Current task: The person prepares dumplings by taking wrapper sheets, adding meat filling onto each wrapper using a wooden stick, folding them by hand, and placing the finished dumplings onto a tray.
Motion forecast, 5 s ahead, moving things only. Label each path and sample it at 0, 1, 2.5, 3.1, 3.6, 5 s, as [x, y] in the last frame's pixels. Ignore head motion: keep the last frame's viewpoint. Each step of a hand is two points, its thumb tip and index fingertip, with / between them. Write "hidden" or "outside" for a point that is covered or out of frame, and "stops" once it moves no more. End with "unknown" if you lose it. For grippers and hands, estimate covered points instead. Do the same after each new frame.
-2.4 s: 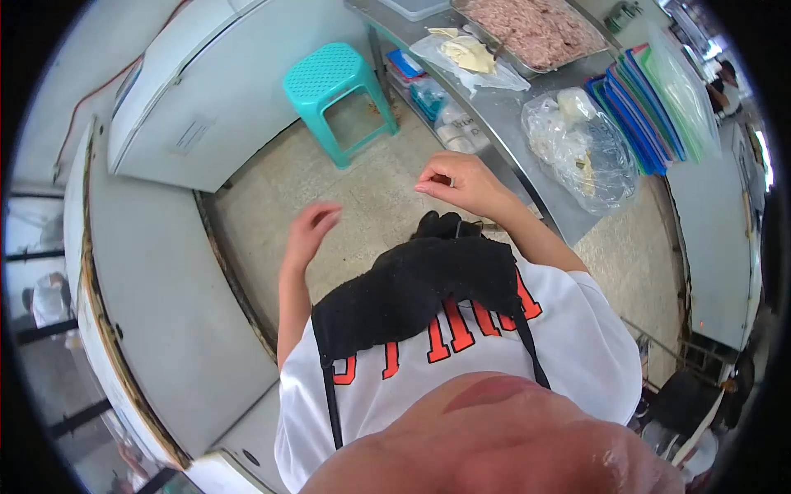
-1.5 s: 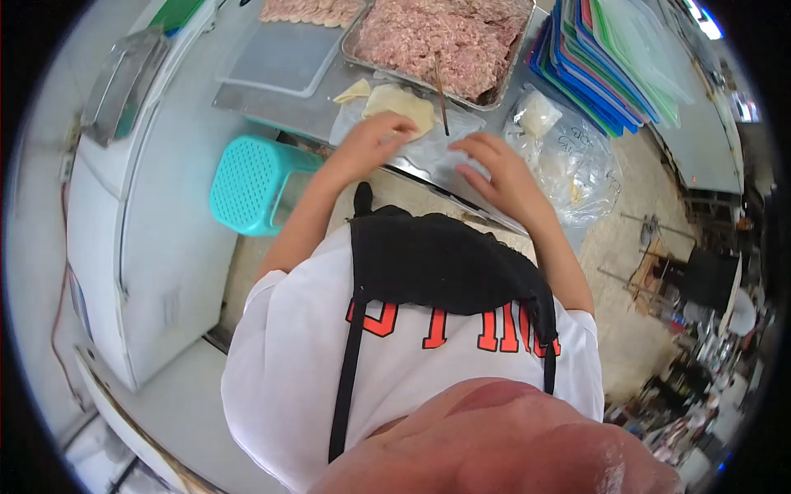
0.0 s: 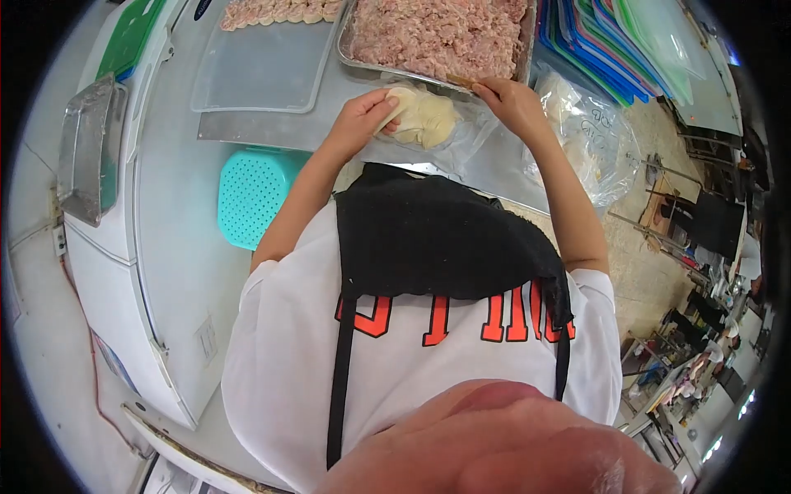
wooden stick: [455, 80] [485, 48] [485, 49] [482, 39] [497, 16] [474, 60]
dumpling wrapper: [395, 109] [460, 67] [436, 48] [438, 9] [441, 1] [439, 34]
left hand: [392, 99]/[403, 102] [447, 46]/[461, 47] [424, 27]/[439, 24] outside outside [454, 53]/[457, 23]
right hand: [479, 87]/[483, 88] [473, 66]/[470, 70] [498, 59]/[490, 64] [517, 66]/[521, 60] [536, 53]/[526, 62] [514, 86]/[509, 77]

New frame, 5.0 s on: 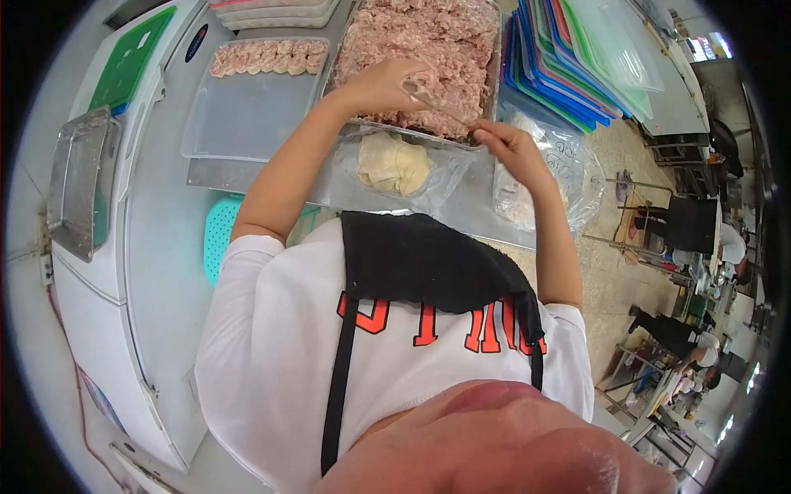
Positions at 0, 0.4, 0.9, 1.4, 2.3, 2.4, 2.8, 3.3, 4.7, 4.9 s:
wooden stick: [445, 112] [449, 117] [463, 112] [451, 108] [468, 96] [454, 105] [461, 95] [450, 93] [437, 105] [442, 109]
dumpling wrapper: [414, 90] [402, 83] [413, 88] [414, 87] [406, 75] [410, 79] [406, 81] [331, 78] [309, 76] [309, 76]
left hand: [427, 108]/[430, 78] [416, 107]/[409, 86] [423, 109]/[419, 78] [430, 114]/[426, 90] [418, 95]/[419, 55] [423, 105]/[426, 73] [420, 104]/[415, 70] [345, 94]/[336, 72] [301, 87]/[302, 58] [324, 104]/[326, 92]
right hand: [481, 134]/[477, 125] [488, 130]/[490, 122] [497, 132]/[496, 122] [485, 135]/[479, 129] [495, 124]/[491, 117] [488, 130]/[484, 119] [501, 120]/[502, 110] [482, 127]/[483, 120] [463, 135]/[465, 128] [476, 121]/[485, 123]

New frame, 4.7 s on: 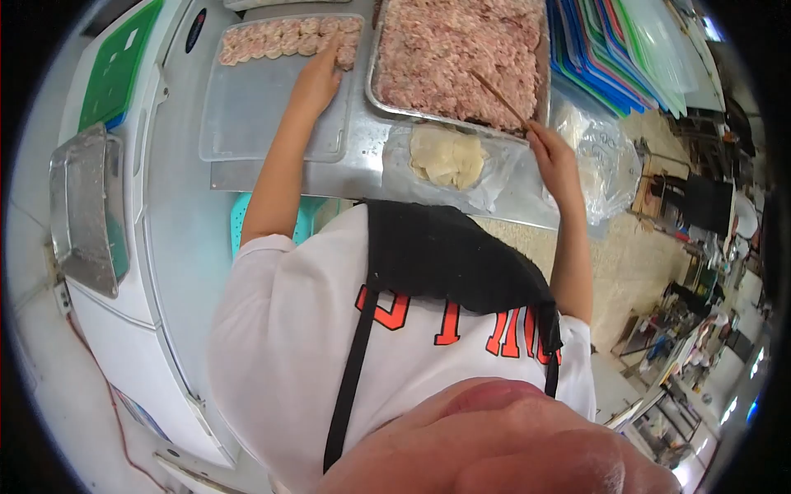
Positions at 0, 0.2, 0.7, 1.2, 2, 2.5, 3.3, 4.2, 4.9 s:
wooden stick: [501, 100] [507, 105] [487, 123] [482, 123] [512, 121] [485, 117] [534, 107] [534, 105] [527, 121]
dumpling wrapper: hidden hidden [448, 160] [453, 158] [452, 175] [448, 155] [476, 66] [505, 88] [495, 103]
left hand: [337, 72]/[336, 39] [379, 97]/[380, 83] [441, 166]/[441, 152] [450, 152]/[443, 144] [456, 160]/[463, 164] [447, 133]/[461, 131] [427, 20]/[474, 30] [518, 118]/[512, 82] [508, 135]/[505, 98]
right hand: [529, 136]/[529, 126] [543, 123]/[548, 123] [509, 128]/[512, 126] [506, 127]/[513, 125] [532, 125]/[545, 134] [510, 120]/[506, 124] [566, 139]/[567, 123] [568, 137]/[565, 121] [561, 148]/[560, 135]

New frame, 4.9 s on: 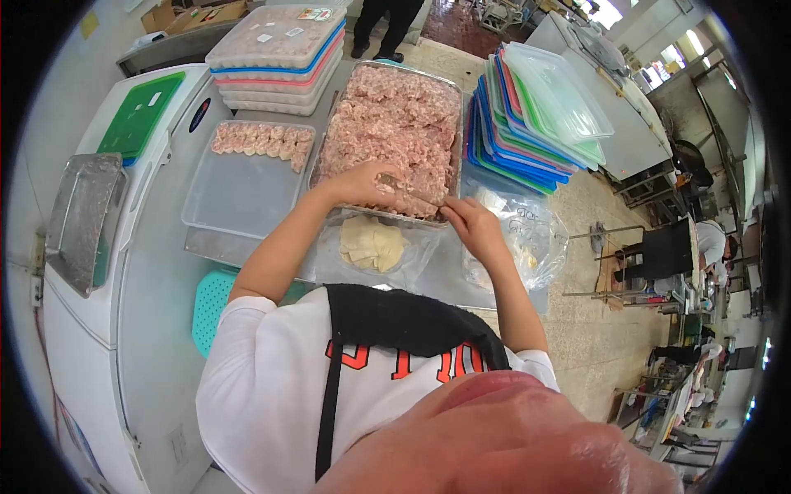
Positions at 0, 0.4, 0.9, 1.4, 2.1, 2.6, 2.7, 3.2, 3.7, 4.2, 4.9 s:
wooden stick: [415, 194] [426, 193] [429, 175] [414, 181] [422, 186] [406, 191] [390, 189] [373, 203] [360, 198] stops
dumpling wrapper: [386, 183] [387, 182] [383, 169] [378, 163] [273, 179] [286, 159] stops
left hand: [399, 207]/[400, 181] [403, 202]/[402, 180] [390, 188]/[395, 156] [392, 186]/[391, 163] [279, 188]/[273, 170] [290, 165]/[278, 133] [288, 171]/[281, 140] [372, 252]/[379, 234] [374, 248]/[373, 238] [372, 258]/[379, 242] [351, 248]/[352, 230]
right hand: [445, 210]/[447, 202] [455, 216]/[454, 209] [461, 202]/[462, 193] [449, 203]/[452, 193] [444, 215]/[445, 206] [425, 216]/[427, 207] [417, 214]/[420, 209] [380, 203]/[394, 207] [365, 195]/[380, 197] [361, 183]/[375, 183] [366, 203]/[377, 206]

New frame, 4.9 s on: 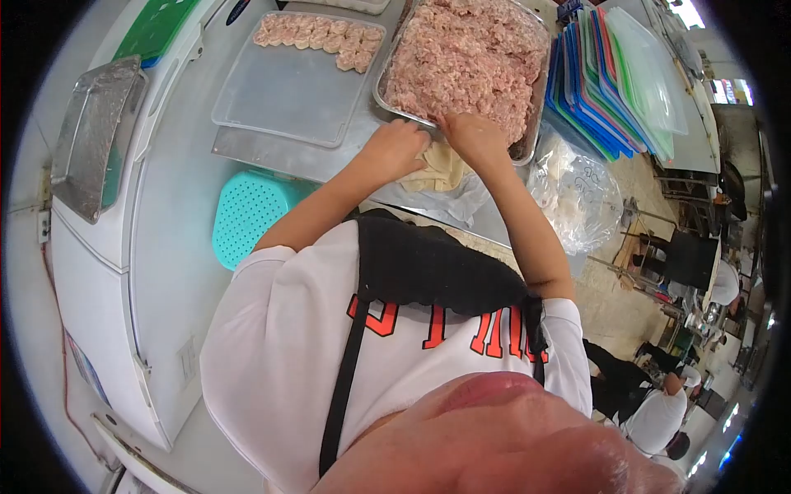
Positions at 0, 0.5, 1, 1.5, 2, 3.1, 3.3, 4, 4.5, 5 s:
wooden stick: [433, 117] [447, 121] hidden hidden hidden [445, 120] [452, 115] [526, 109] [497, 86] [495, 93]
dumpling wrapper: hidden hidden hidden hidden hidden [431, 150] [440, 144] [476, 135] [492, 68] [457, 67]
left hand: [418, 167]/[422, 147] [439, 165]/[446, 155] [432, 191]/[445, 175] [439, 194]/[443, 182] [417, 159]/[426, 144] [433, 138]/[431, 133] [445, 123]/[444, 125] [479, 122]/[475, 117] [458, 35]/[493, 44] [425, 23]/[462, 42]
right hand: [444, 121]/[453, 126] [458, 123]/[460, 121] [456, 124]/[459, 120] [452, 121]/[460, 121] [458, 115]/[466, 114] [457, 125]/[462, 126] [463, 120]/[458, 120] [537, 113]/[517, 119] [508, 118]/[501, 114] [531, 128]/[535, 122]

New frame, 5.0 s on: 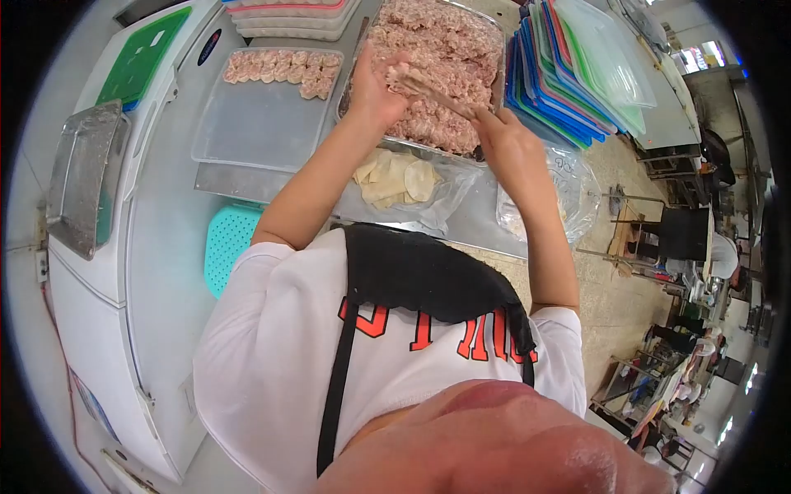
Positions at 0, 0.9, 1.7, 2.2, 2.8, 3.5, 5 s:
wooden stick: [439, 98] [455, 95] [461, 108] [445, 106] [412, 101] [449, 106] [413, 116]
dumpling wrapper: [404, 80] [410, 83] [429, 92] [405, 94] [351, 81] [286, 91] [296, 90]
left hand: [368, 44]/[407, 55] [425, 104]/[419, 88] [438, 116]/[429, 79] [421, 114]/[418, 83] [376, 103]/[370, 73] [297, 95]/[277, 69] [391, 136]/[385, 129]
right hand: [478, 125]/[482, 119] [488, 125]/[490, 111] [490, 136]/[493, 121] [480, 129]/[481, 115] [452, 127]/[454, 113] [467, 147]/[468, 139] [440, 119]/[450, 122]

